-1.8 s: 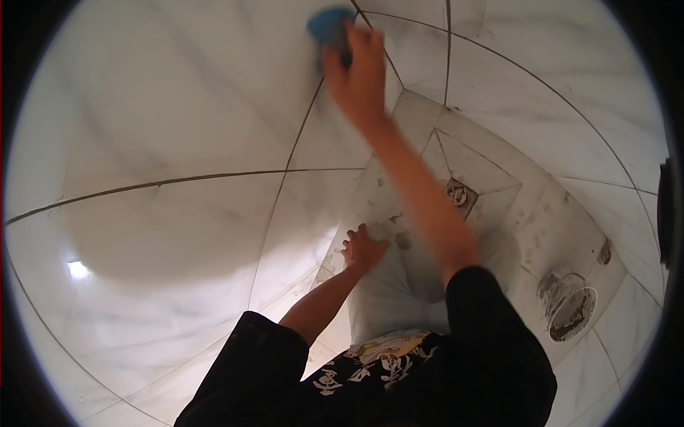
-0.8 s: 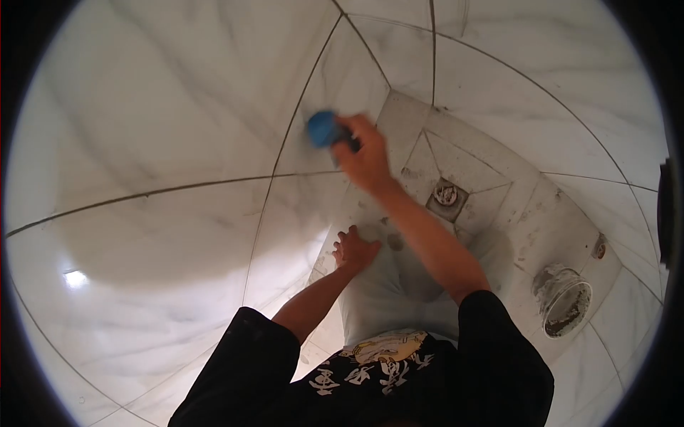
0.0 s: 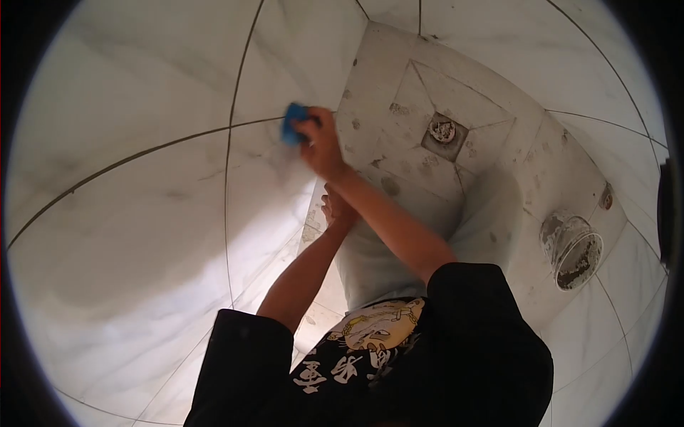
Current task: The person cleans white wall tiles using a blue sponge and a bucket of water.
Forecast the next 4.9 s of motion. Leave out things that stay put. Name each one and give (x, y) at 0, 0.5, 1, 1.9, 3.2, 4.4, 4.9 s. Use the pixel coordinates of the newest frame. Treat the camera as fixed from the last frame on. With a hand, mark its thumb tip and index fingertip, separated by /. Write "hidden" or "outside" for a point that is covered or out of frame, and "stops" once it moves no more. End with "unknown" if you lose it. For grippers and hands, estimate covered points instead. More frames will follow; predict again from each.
blue sponge: (295, 124) (342, 89) (329, 139) (289, 122) (335, 119) (357, 9) (371, 28)
right hand: (306, 138)/(294, 123) (343, 99)/(346, 92) (330, 138)/(335, 139) (285, 129)/(289, 121) (336, 111)/(334, 115) (364, 24)/(359, 13) (369, 33)/(381, 30)

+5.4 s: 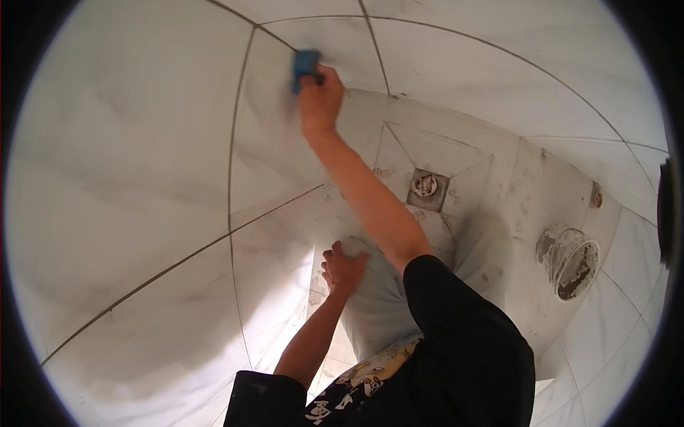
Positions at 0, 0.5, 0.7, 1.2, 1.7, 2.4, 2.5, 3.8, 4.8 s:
blue sponge: (306, 68) (342, 98) (343, 93) (341, 93) (211, 44) hidden hidden hidden hidden
left hand: (365, 258)/(338, 245) (363, 258)/(336, 244) (364, 257)/(336, 244) (362, 256)/(334, 243) (364, 259)/(337, 247) (356, 282)/(324, 266) (355, 279)/(326, 264) (354, 318)/(354, 309) (369, 234)/(338, 215)
right hand: (305, 78)/(309, 71) (342, 110)/(346, 97) (343, 101)/(352, 93) (339, 96)/(345, 87) (226, 54)/(231, 21) unknown

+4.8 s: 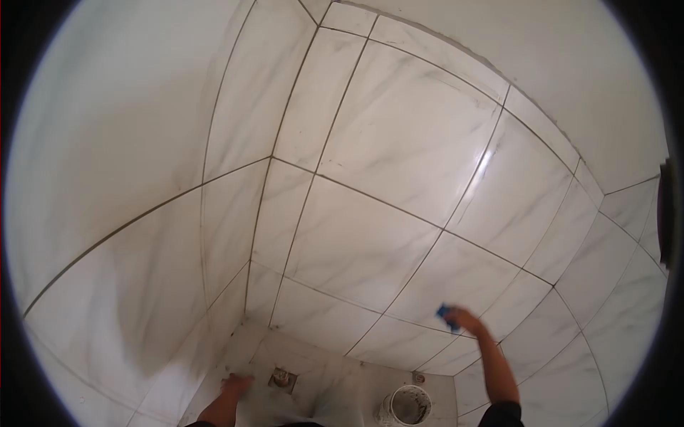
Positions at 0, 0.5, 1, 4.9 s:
blue sponge: (449, 316) (350, 16) hidden (526, 124)
left hand: (250, 381)/(229, 373) (256, 370)/(237, 360) (245, 363)/(226, 359) (258, 356)/(246, 352)
right hand: (443, 322)/(445, 316) (352, 12)/outside (383, 34)/(384, 35) (527, 118)/(528, 115)

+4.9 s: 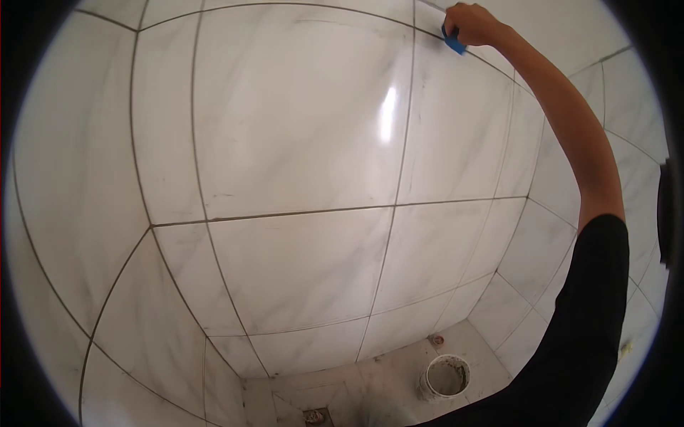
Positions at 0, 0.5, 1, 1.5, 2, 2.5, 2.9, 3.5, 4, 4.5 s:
blue sponge: (453, 39) (440, 32) (427, 25) (415, 18) (413, 58) outside (301, 9) (473, 57) (541, 89) (528, 69)

